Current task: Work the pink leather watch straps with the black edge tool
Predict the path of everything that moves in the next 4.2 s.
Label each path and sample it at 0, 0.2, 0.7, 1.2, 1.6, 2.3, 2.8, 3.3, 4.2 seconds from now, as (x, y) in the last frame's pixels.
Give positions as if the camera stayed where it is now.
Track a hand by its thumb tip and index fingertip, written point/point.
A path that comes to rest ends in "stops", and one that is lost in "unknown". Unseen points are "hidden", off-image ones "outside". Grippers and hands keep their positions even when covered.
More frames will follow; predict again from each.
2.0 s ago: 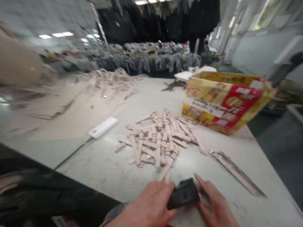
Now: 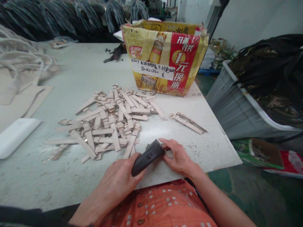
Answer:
black electric edge trimmer: (148, 158) (138, 156) (127, 170) (136, 169) (132, 167) (137, 162) (132, 167) (139, 160) hidden
left hand: (140, 167)/(141, 164) (133, 167)/(132, 161) (123, 179)/(124, 175) (129, 178)/(131, 179) (126, 176)/(126, 178) (130, 172)/(131, 170) (127, 177)/(128, 176) (133, 170)/(133, 168) unknown
right hand: (165, 156)/(156, 139) (164, 155)/(156, 142) (162, 158)/(157, 162) (159, 159)/(157, 161) (157, 158)/(156, 162) (159, 157)/(158, 160) (162, 153)/(159, 157) (161, 149)/(161, 153) (165, 157)/(160, 155)

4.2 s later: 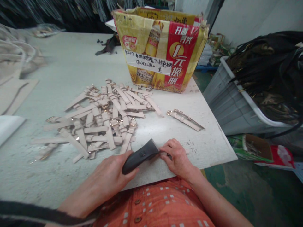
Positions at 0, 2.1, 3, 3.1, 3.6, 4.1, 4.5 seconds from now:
black electric edge trimmer: hidden hidden (132, 173) (131, 173) (130, 167) (131, 167) (130, 164)
pink leather strap with buckle: (154, 105) (158, 100) (161, 152) (161, 152) (163, 149) (164, 148) (162, 151)
right hand: (162, 154)/(157, 153) (144, 98)/(147, 91) (153, 154)/(150, 152) (153, 155)/(149, 152) (152, 154)/(146, 152) (155, 153)/(149, 155) (156, 155)/(149, 152)

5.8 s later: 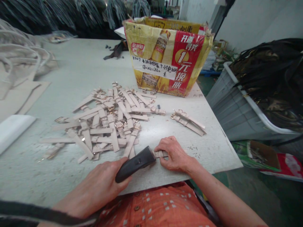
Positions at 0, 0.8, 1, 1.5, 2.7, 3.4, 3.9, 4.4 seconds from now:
black electric edge trimmer: (136, 164) (138, 161) (139, 163) (146, 158) (135, 163) (128, 167) (133, 171) (137, 166)
left hand: (128, 174)/(129, 173) (132, 172)/(131, 170) (131, 174)/(131, 174) (138, 167)/(137, 167) (130, 173)/(130, 169) (123, 178)/(124, 176) (127, 185)/(128, 182) (131, 177)/(132, 174)
right hand: (161, 159)/(154, 154) (161, 160)/(154, 155) (161, 159)/(152, 154) (162, 158)/(152, 133) (161, 158)/(154, 148) (162, 156)/(156, 160) (161, 161)/(159, 161) (162, 162)/(156, 150)

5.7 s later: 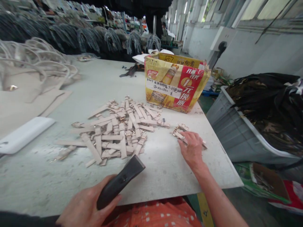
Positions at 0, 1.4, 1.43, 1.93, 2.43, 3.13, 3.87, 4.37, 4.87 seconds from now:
black electric edge trimmer: (121, 182) (128, 185) (128, 185) (119, 183) (122, 181) (125, 178) (139, 177) (131, 181) (138, 177)
pink leather strap with buckle: (139, 148) (164, 172) (164, 172) (159, 167) (157, 168) (159, 168) (165, 167) stops
left hand: (116, 191)/(119, 183) (124, 196)/(127, 186) (123, 196)/(127, 186) (116, 194)/(118, 184) unknown
right hand: (179, 139)/(177, 134) (160, 175)/(154, 169) (159, 175)/(154, 170) (156, 172)/(146, 172) (153, 173)/(139, 166) (154, 171)/(149, 168) (157, 168)/(149, 155) stops

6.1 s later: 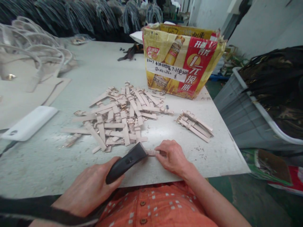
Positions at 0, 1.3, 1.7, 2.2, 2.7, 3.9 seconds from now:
black electric edge trimmer: hidden (131, 162) (142, 159) (139, 158) (139, 153) (135, 154)
pink leather strap with buckle: (161, 153) (165, 155) (168, 156) (168, 155) (168, 156) (167, 154)
right hand: (156, 154)/(154, 153) (161, 159)/(154, 154) (163, 158)/(157, 156) (162, 158)/(159, 155) (162, 158)/(158, 155) (159, 157)/(158, 150)

